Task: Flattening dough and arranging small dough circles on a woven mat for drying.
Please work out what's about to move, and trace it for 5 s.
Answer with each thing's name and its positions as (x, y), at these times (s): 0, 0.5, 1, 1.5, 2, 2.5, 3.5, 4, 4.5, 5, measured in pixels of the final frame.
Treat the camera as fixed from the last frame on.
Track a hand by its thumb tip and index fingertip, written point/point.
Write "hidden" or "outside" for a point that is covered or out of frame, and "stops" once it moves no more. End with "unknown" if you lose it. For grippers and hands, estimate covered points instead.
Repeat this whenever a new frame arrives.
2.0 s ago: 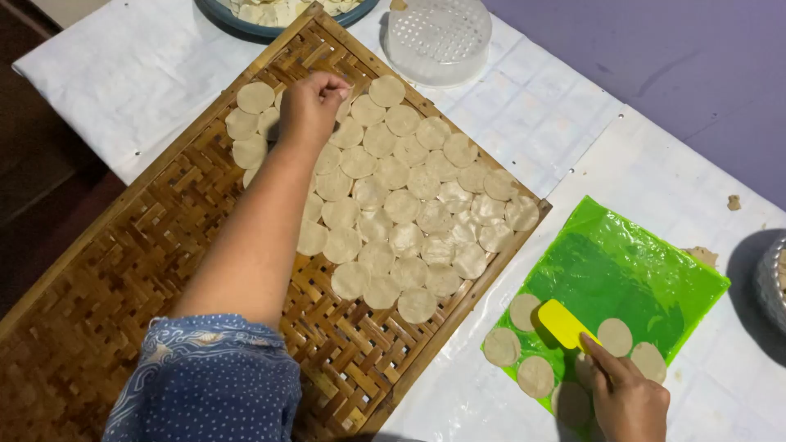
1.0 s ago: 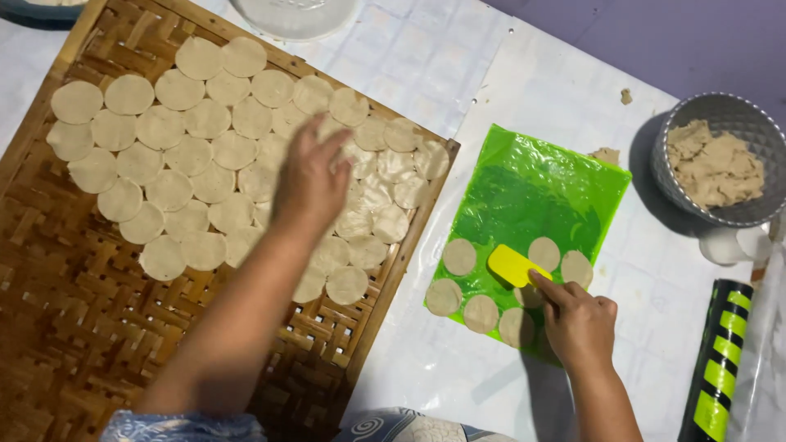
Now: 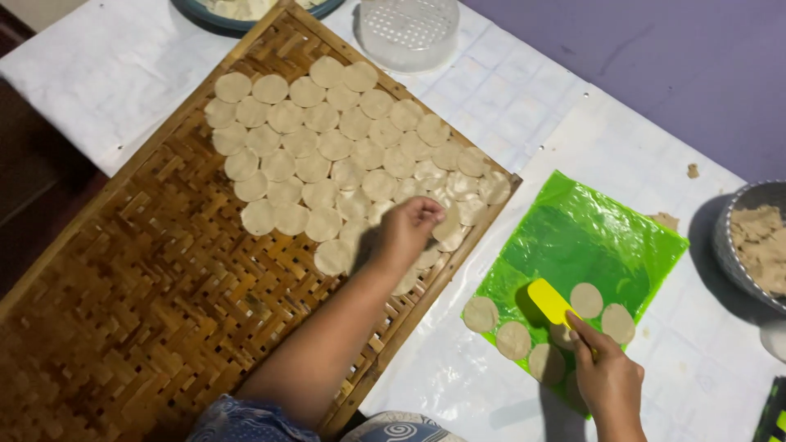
yellow plastic spatula: (556, 309) (543, 311) (547, 307) (539, 314) (525, 349) (532, 327) (536, 321) (523, 305) (588, 347) (564, 374)
thin dough circle: (446, 221) (293, 85) (300, 75) (294, 81) stops
thin dough circle: (480, 314) (480, 314) (480, 314) (480, 314) (483, 321) (451, 300) (270, 84) (263, 77) (257, 81) (257, 81)
left hand: (440, 220)/(441, 215) (292, 76)/(293, 74) (289, 61)/(293, 60) (396, 176)/(397, 149) (487, 354)/(480, 318) (453, 299)/(454, 298) (259, 72)/(261, 73) (256, 75)/(244, 72) (478, 304)/(488, 286) (523, 388)/(517, 345)
right hand: (578, 342)/(573, 321) (568, 341)/(564, 322) (569, 337)/(565, 316) (558, 342)/(553, 322) (545, 368)/(528, 350) (560, 363)/(547, 336) (559, 352)/(550, 327) (552, 335)/(539, 308) (610, 391)/(602, 361) (586, 400)/(568, 378)

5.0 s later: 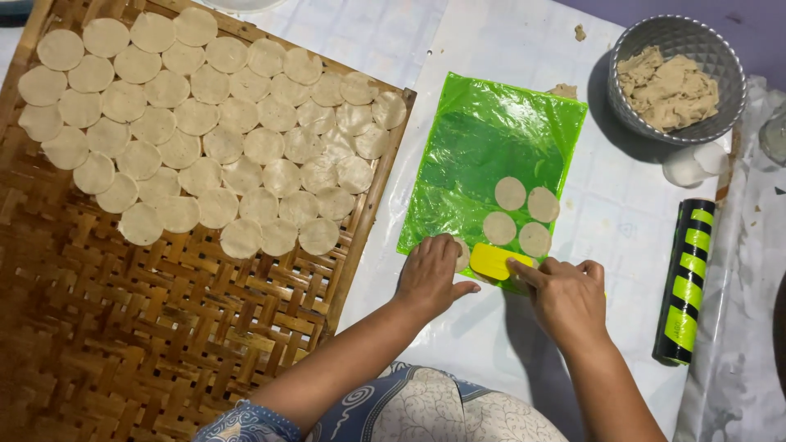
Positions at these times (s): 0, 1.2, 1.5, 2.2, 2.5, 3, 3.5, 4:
yellow plastic spatula: (505, 264) (480, 232) (486, 232) (487, 239) (550, 251) (584, 264) (582, 251) (491, 269)
thin dough circle: (458, 254) (112, 25) (141, 11) (120, 20) stops
thin dough circle: (543, 204) (543, 204) (543, 204) (543, 204) (543, 204) (543, 204) (556, 225) (449, 264)
left hand: (473, 289)/(458, 254) (110, 35)/(108, 17) (121, 8)/outside (287, 128)/(289, 107) (413, 260)/(425, 246) (421, 281)/(436, 274) (422, 283)/(438, 277) (440, 249)/(446, 220)
right hand: (528, 280)/(509, 267) (512, 252)/(496, 233) (516, 251)/(501, 236) (512, 272)/(497, 244) (568, 283)/(562, 261) (599, 293)/(591, 274) (599, 280)/(589, 259) (525, 298)/(498, 271)

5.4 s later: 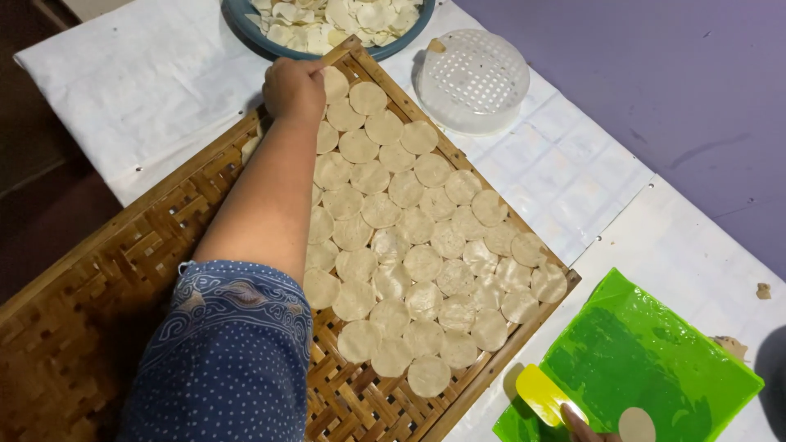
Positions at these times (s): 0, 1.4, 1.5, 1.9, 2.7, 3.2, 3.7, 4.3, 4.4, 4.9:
yellow plastic spatula: (551, 401) outside (643, 441) (573, 424) (559, 377) (571, 395) (567, 399) (600, 408) (621, 431) outside
thin dough circle: (636, 426) (636, 426) (620, 404) (532, 391) (325, 64) (336, 59) (328, 53) (339, 68) stops
left hand: (318, 72)/(321, 68) (498, 436)/(519, 419) (501, 438)/(520, 419) (511, 373)/(518, 384) (323, 73)/(320, 70) (317, 57)/(320, 59) (323, 60)/(311, 47) (478, 294)/(482, 268) (505, 363)/(512, 340) (522, 441)/(520, 397)
right hand: (573, 424)/(568, 402) outside outside outside/(584, 436) (580, 420)/(578, 393) (584, 441)/(587, 414) (580, 437)/(585, 415) outside/(612, 426) outside outside

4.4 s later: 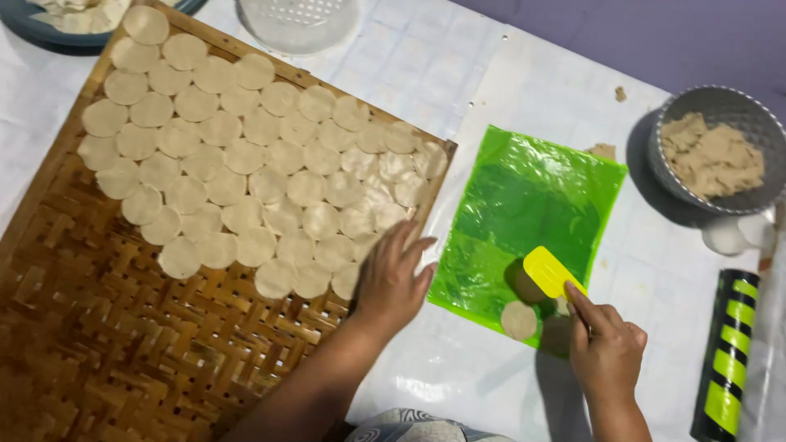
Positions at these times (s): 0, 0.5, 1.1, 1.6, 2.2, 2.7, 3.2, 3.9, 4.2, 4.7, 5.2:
yellow plastic spatula: (556, 277) (625, 352) (618, 346) (645, 344) (626, 339) (624, 338) (616, 332) (581, 314) (550, 331) (516, 336) (527, 336)
thin dough circle: (572, 303) (572, 303) (572, 303) (576, 310) (450, 349) (408, 298) (404, 305) (410, 302) stops
thin dough circle: (529, 286) (529, 286) (529, 286) (529, 286) (529, 286) (529, 286) (529, 286) (544, 292) (508, 313) (419, 329) (393, 322)
left hand: (430, 264)/(430, 240) (475, 324)/(461, 287) (572, 358)/(569, 323) (575, 318)/(568, 312) (446, 341)/(445, 332) (386, 299)/(387, 291) (404, 307)/(400, 291) (468, 347)/(472, 338) (462, 309)/(478, 313) (415, 332)/(411, 322) (380, 319)/(379, 309)
right hand: (574, 314)/(568, 289) (641, 388)/(639, 369) (642, 375)/(626, 355) (661, 380)/(657, 358) (634, 367)/(640, 350) (633, 366)/(637, 348) (628, 362)/(628, 343) (601, 339)/(590, 321) (565, 357)/(560, 336) (537, 361)/(526, 343) (548, 364)/(542, 346)

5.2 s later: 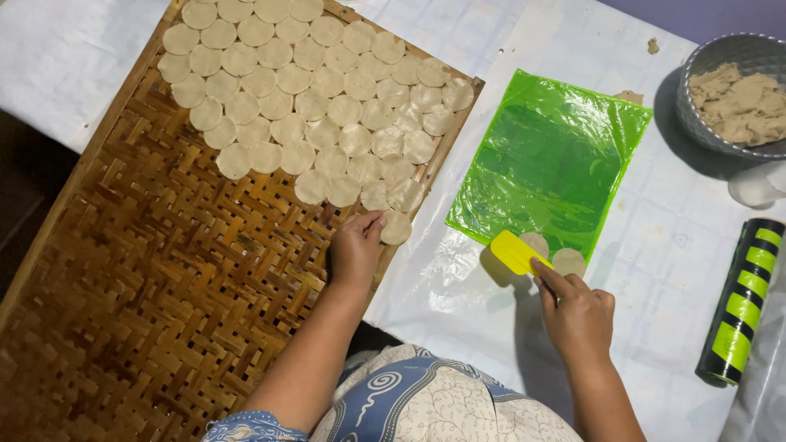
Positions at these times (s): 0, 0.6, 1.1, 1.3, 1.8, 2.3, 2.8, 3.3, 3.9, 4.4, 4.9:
yellow plastic spatula: (521, 257) (602, 303) (594, 304) (590, 306) (585, 283) (506, 281) (508, 275) (592, 284) (562, 274) (499, 277) (507, 270)
thin dough circle: (567, 263) (567, 263) (567, 263) (567, 263) (570, 259) (454, 259) (366, 228) stops
thin dough circle: (533, 247) (533, 247) (533, 247) (533, 247) (533, 247) (533, 247) (533, 247) (533, 247) (535, 252) (459, 264) (338, 228)
left hand: (383, 224)/(383, 216) (436, 236)/(439, 226) (492, 276)/(495, 266) (493, 276)/(495, 266) (485, 256)/(493, 257) (458, 254)/(456, 249) (356, 226)/(359, 217) (343, 216)/(340, 195) (425, 246)/(432, 229) (450, 258)/(452, 252) (335, 230)/(331, 225)
right hand: (538, 282)/(535, 267) (625, 331)/(625, 315) (614, 332)/(608, 317) (610, 335)/(603, 320) (602, 316)/(601, 293) (528, 309)/(523, 289) (529, 303)/(524, 283) (609, 312)/(610, 298) (583, 301)/(573, 284) (524, 304)/(513, 282) (530, 295)/(523, 278)

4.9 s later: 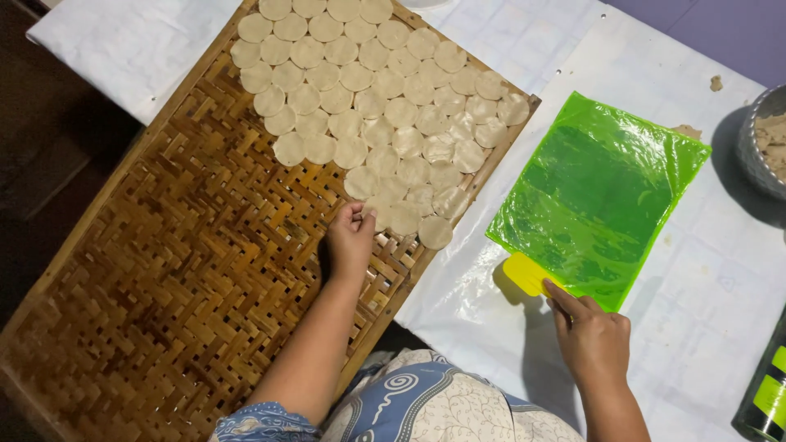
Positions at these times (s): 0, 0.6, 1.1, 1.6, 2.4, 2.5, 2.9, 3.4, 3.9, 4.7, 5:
yellow plastic spatula: (534, 279) (685, 313) (743, 281) stops
green plastic-covered board: (599, 198) (599, 198) (600, 201) (579, 223) (595, 218) (597, 218) (609, 227) stops
green and black striped rolling pin: (770, 387) (770, 387) (770, 387) (770, 387) (770, 387) (770, 387) (770, 387) (770, 387) outside (661, 203) (639, 211)
small lump of dough scraps: (688, 131) (688, 131) (688, 131) (688, 131) (688, 131) (688, 131) (689, 131) (653, 217) stops
left hand: (371, 216)/(367, 212) (366, 203)/(340, 184) (496, 232)/(488, 205) (514, 286)/(497, 276) (567, 268)/(565, 288) (574, 268)/(565, 297) (585, 286)/(592, 318) (605, 316)/(582, 347) (674, 229)/(676, 201) (658, 151)/(655, 130) (629, 176)/(625, 153)
right hand: (556, 304)/(551, 287) (684, 337)/(704, 331) (604, 297)/(622, 298) (633, 289)/(653, 273) (650, 171)/(693, 136) (633, 157)/(688, 113) (673, 135)/(681, 133) (638, 231)/(694, 198) (754, 362)/outside (671, 232)/(688, 205) (657, 212)/(700, 201)

